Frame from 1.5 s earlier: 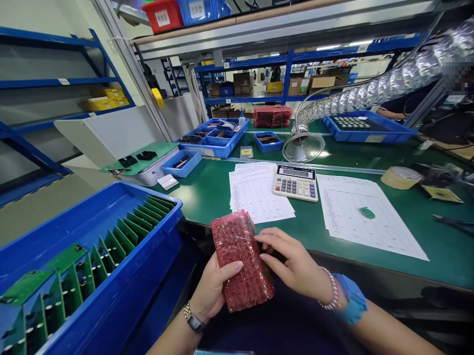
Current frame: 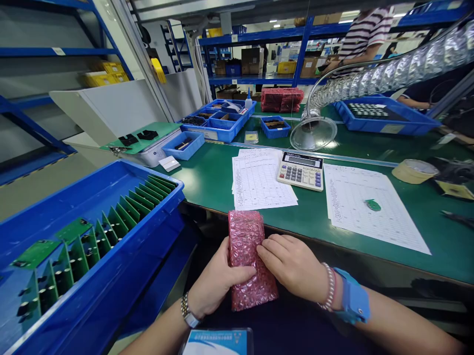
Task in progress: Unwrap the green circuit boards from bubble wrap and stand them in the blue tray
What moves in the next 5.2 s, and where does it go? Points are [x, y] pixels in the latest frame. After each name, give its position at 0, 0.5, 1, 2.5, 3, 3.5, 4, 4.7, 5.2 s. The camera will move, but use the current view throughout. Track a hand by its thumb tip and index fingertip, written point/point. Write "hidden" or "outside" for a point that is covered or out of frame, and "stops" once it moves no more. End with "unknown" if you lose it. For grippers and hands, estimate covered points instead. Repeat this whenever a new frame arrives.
pink bubble wrap: [250, 259] [248, 259] [238, 246] [242, 263] [246, 263] [253, 272] [247, 256] [250, 258] [246, 255]
left hand: [256, 270]/[249, 236] [256, 266]/[247, 236] [233, 230]/[226, 218] [237, 266]/[252, 242] [247, 265]/[252, 240] [256, 273]/[258, 253] [253, 256]/[240, 223] [259, 261]/[241, 227] [259, 265]/[231, 224]
right hand: [264, 259]/[257, 253] [262, 252]/[258, 252] [247, 261]/[247, 224] [261, 251]/[252, 244] [255, 254]/[249, 249] [272, 221]/[267, 225] [255, 278]/[251, 235] [263, 246]/[250, 229] [264, 249]/[254, 241]

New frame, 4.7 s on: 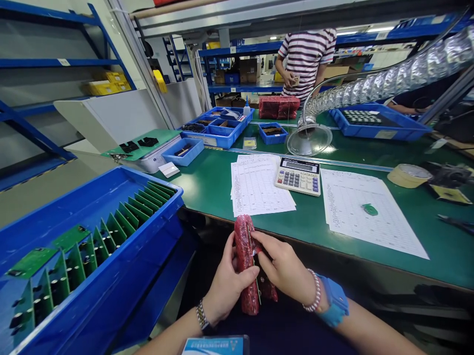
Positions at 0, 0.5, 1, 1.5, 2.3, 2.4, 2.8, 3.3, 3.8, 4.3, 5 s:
pink bubble wrap: [248, 264] [244, 261] [246, 269] [245, 272] [248, 272] [248, 277] [241, 264] [245, 269] [242, 266] stops
left hand: [258, 267]/[239, 232] [257, 271]/[230, 230] [246, 266]/[246, 250] [249, 266]/[245, 248] [255, 273]/[243, 242] [258, 280]/[246, 247] [249, 264]/[236, 238] [252, 270]/[238, 242] [250, 267]/[239, 237] [253, 268]/[240, 240] [245, 261]/[233, 234]
right hand: [261, 252]/[249, 234] [263, 255]/[252, 246] [265, 260]/[253, 252] [265, 254]/[256, 252] [265, 250]/[266, 257] [274, 236]/[272, 243] [267, 267]/[254, 258] [260, 266]/[263, 270] [266, 259]/[256, 251] [259, 256]/[261, 262] [256, 237]/[263, 249]

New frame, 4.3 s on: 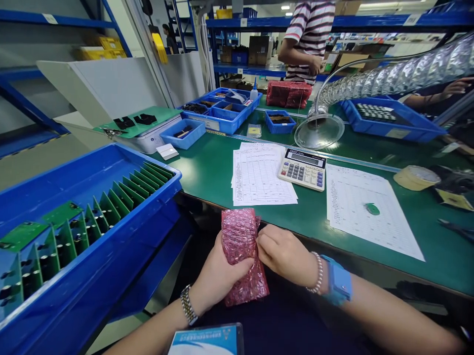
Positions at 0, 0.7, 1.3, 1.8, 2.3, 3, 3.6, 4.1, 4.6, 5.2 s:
pink bubble wrap: [243, 255] [240, 254] [230, 242] [255, 245] [261, 233] [263, 231] [270, 224] [257, 218] [251, 228] [242, 242]
green circuit board: hidden hidden [246, 242] [251, 246] [220, 220] [238, 225] [183, 235] outside outside outside
green circuit board: hidden hidden hidden hidden [227, 254] [246, 233] [247, 239] [238, 242] [225, 245] [206, 250]
left hand: [251, 258]/[239, 230] [244, 252]/[233, 223] [226, 242]/[218, 221] [227, 232]/[232, 216] [221, 229]/[222, 217] [248, 238]/[239, 215] [181, 242]/[183, 216] outside [4, 283]/outside [222, 261]/[213, 227]
right hand: [259, 247]/[259, 253] [257, 229]/[264, 241] [265, 211]/[252, 220] [255, 224]/[248, 233] [283, 206]/[277, 210] [245, 242]/[241, 232] [263, 229]/[246, 225] [252, 233]/[239, 227] unknown

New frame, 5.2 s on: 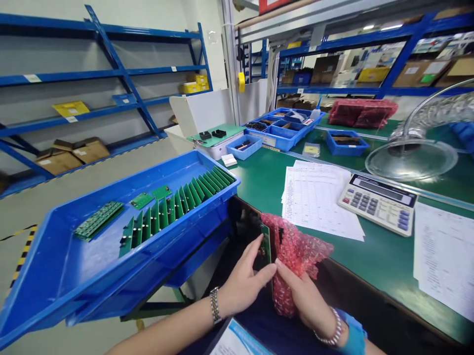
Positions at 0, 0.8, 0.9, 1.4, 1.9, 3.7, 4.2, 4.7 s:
pink bubble wrap: [294, 258] [292, 255] [288, 255] [287, 259] [284, 263] hidden hidden [302, 254]
green circuit board: [266, 251] [94, 219] [76, 230] [123, 241] [116, 244] stops
green circuit board: hidden hidden hidden hidden [268, 254] [126, 223] [106, 244] hidden
left hand: [274, 269]/[266, 234] [93, 211]/[105, 202] [88, 218]/[94, 215] [131, 226]/[127, 232] [270, 268]/[262, 235] [136, 217]/[152, 210] [125, 233]/[118, 239] [140, 226]/[136, 218]
right hand: [276, 261]/[269, 256] [289, 264]/[288, 259] [285, 265]/[283, 260] [282, 267]/[279, 263] [275, 257]/[265, 248] unknown

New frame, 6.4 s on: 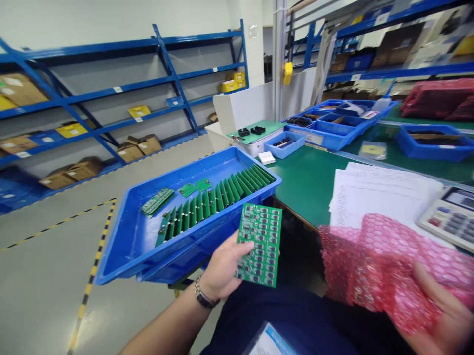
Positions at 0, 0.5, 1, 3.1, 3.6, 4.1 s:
pink bubble wrap: [393, 271] [380, 275] [366, 278] [339, 288] [328, 284] [321, 254]
green circuit board: [259, 245] [149, 232] hidden hidden hidden hidden
left hand: [251, 240]/[256, 224] [155, 219]/[152, 224] [196, 216]/[185, 200] unknown

